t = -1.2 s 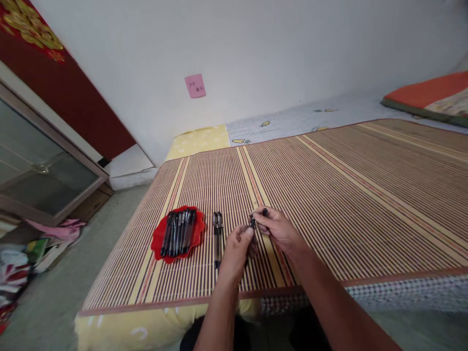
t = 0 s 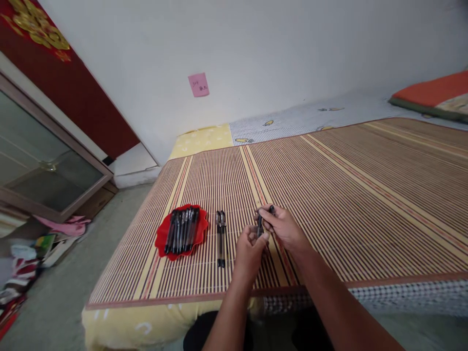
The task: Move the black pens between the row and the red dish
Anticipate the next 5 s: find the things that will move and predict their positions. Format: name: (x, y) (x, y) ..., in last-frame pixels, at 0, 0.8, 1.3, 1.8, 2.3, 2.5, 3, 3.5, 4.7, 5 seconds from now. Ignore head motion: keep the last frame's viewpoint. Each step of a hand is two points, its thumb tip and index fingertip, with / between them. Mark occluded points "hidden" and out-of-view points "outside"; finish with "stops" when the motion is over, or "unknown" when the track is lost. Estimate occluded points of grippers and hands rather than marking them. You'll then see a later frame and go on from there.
black pen (barrel): (259, 228) (258, 225) (254, 229) (256, 230) (256, 229) (256, 230) (248, 225) (248, 231) (248, 237) (231, 236)
thin pen refill: hidden hidden hidden hidden hidden hidden hidden hidden (289, 210) (263, 220)
left hand: (267, 230)/(262, 233) (259, 230)/(264, 237) (254, 234)/(261, 237) (256, 234)/(262, 238) (256, 234)/(262, 239) (256, 234)/(263, 239) (250, 229)/(254, 232) (252, 231)/(249, 233) (252, 238)/(247, 245) (233, 235)/(231, 237)
right hand: (258, 209)/(258, 214) (258, 215)/(254, 212) (221, 210)/(227, 209) (230, 215)/(225, 212) (233, 217)/(225, 213) (233, 225)/(224, 214) (236, 217)/(233, 212) (248, 216)/(253, 218) (300, 193)/(302, 198) (262, 205)/(263, 206)

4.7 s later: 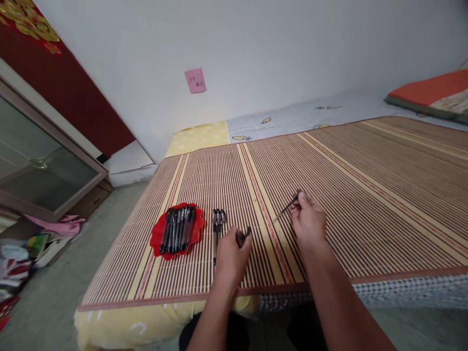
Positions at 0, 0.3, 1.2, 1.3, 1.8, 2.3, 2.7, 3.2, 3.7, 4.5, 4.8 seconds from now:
black pen (barrel): (244, 236) (228, 235) (226, 244) (226, 244) (226, 244) (224, 246) (224, 246) (224, 246) (224, 246) hidden hidden
thin pen refill: (285, 209) (259, 218) (234, 235) (232, 236) (229, 238) (228, 241) hidden hidden hidden hidden hidden
black pen (barrel): hidden hidden hidden hidden hidden hidden hidden hidden (180, 226) (235, 218) (242, 227)
clear and black pen cap: hidden hidden hidden hidden hidden hidden hidden hidden hidden (238, 203) (251, 209)
left hand: (248, 237)/(244, 244) (229, 234)/(228, 236) (224, 234)/(223, 231) (224, 234)/(224, 230) (216, 231)/(223, 222) (204, 230)/(211, 219) (198, 232)/(205, 222) (255, 239)/(259, 228) (185, 232)/(181, 230) (236, 228)/(231, 229) (243, 230)/(241, 227)
right hand: (297, 191)/(298, 196) (258, 204)/(260, 204) (235, 229)/(231, 224) (235, 231)/(229, 224) (236, 233)/(227, 227) (234, 233)/(228, 225) (235, 234)/(229, 225) (238, 218)/(239, 221) (242, 213)/(240, 217) (244, 205)/(241, 212) (238, 212)/(242, 214)

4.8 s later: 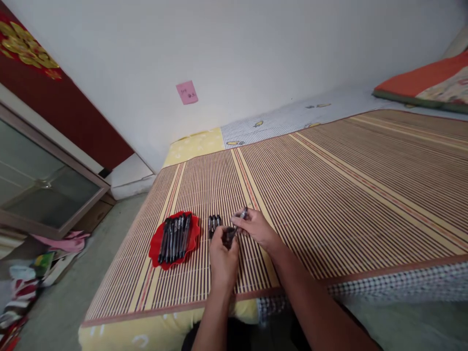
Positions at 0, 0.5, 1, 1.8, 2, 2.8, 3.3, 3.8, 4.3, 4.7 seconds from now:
black pen (barrel): (235, 232) (240, 230) (234, 228) (236, 232) (238, 236) (239, 246) (220, 251) (226, 249) stops
clear and black pen cap: (244, 214) (249, 211) (255, 209) (250, 212) (250, 214) (252, 211) (284, 199) (261, 206) (256, 211) (251, 216)
thin pen refill: hidden hidden hidden hidden hidden hidden (263, 211) (252, 229) (248, 231) (247, 241)
left hand: (237, 235)/(235, 233) (242, 233)/(244, 234) (236, 233)/(235, 226) (243, 233)/(235, 230) (239, 230)/(240, 237) (241, 232)/(242, 239) (222, 232)/(221, 239) (227, 232)/(225, 235) (218, 230)/(215, 232) (223, 233)/(221, 230)
right hand: (230, 218)/(235, 219) (245, 203)/(244, 216) (243, 210)/(245, 215) (239, 214)/(238, 217) (237, 215)/(238, 220) (241, 215)/(241, 215) (270, 194)/(276, 198) (249, 208)/(251, 209) (243, 213)/(245, 215) (241, 218)/(242, 219)

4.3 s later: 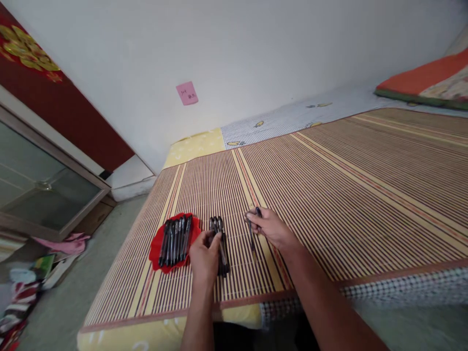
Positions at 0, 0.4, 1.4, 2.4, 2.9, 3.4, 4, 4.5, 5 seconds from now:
clear and black pen cap: (258, 212) (253, 217) (237, 238) (236, 239) (234, 239) (243, 229) (236, 233) (249, 216) (228, 217)
thin pen refill: (251, 233) (249, 243) (230, 252) (231, 253) (230, 252) hidden hidden hidden hidden
left hand: (220, 232)/(217, 233) (225, 235)/(222, 232) (223, 245)/(224, 233) (227, 249)/(231, 238) (227, 251)/(231, 239) (226, 252)/(228, 240) (225, 248)/(227, 238) (207, 229)/(208, 227) (203, 228)/(207, 227)
right hand: (245, 215)/(247, 216) (243, 220)/(244, 220) (234, 249)/(234, 244) (236, 247)/(234, 242) (236, 261)/(231, 242) (241, 234)/(238, 231) (235, 235)/(232, 233) (248, 215)/(244, 220) (223, 211)/(226, 210)

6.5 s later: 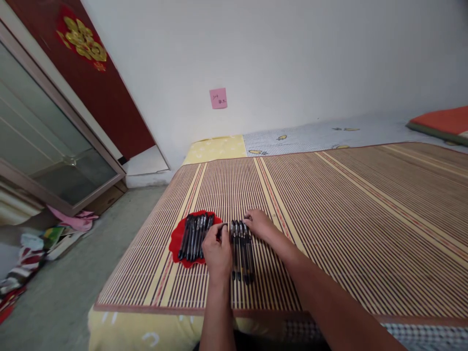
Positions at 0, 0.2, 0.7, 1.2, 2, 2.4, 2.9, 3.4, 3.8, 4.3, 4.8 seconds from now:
black pen (barrel): hidden hidden hidden (199, 235) (256, 245) (275, 243) (269, 244) (272, 256) (273, 259) (274, 259) (281, 271)
clear and black pen cap: hidden hidden hidden (202, 222) (255, 222) (283, 220) (282, 227) (285, 226) (284, 227) (285, 227) (299, 218)
left hand: (224, 226)/(227, 226) (223, 227)/(226, 226) (180, 231)/(183, 230) (199, 232)/(197, 232) (258, 237)/(253, 241) (282, 245)/(273, 251) (276, 245)/(269, 244) (276, 241)/(272, 248) (278, 241)/(270, 249) (282, 244)/(273, 246) (288, 250)/(280, 260)
right hand: (243, 220)/(242, 222) (245, 218)/(244, 221) (256, 245)/(254, 248) (284, 220)/(281, 221) (279, 219)/(271, 222) (283, 217)/(282, 223) (270, 228)/(273, 233) (274, 228)/(271, 230) (273, 229)/(271, 232) (276, 229)/(271, 229) (289, 215)/(286, 218)

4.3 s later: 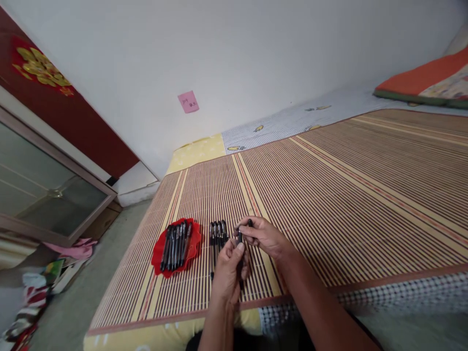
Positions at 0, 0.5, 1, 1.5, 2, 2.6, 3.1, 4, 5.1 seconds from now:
black pen (barrel): (240, 256) (248, 266) (238, 261) (232, 255) stops
clear and black pen cap: (249, 223) (263, 212) (284, 205) (245, 227) (241, 231) (241, 231) (241, 230) (238, 229) (230, 225)
thin pen refill: hidden (251, 231) (266, 221) (242, 251) (237, 249) (236, 251) hidden hidden hidden
left hand: (244, 242)/(242, 244) (251, 246)/(249, 255) (237, 242)/(233, 248) (227, 242)/(226, 239) (233, 254)/(234, 247) (233, 253)/(233, 249) (229, 245)/(231, 242) (226, 242)/(232, 247) (199, 242)/(203, 242)
right hand: (239, 228)/(239, 228) (251, 212)/(253, 214) (271, 201)/(274, 206) (236, 232)/(240, 233) (237, 237)/(236, 239) (235, 237)/(233, 236) (235, 222)/(231, 227) (239, 230)/(235, 226) (232, 223)/(231, 225)

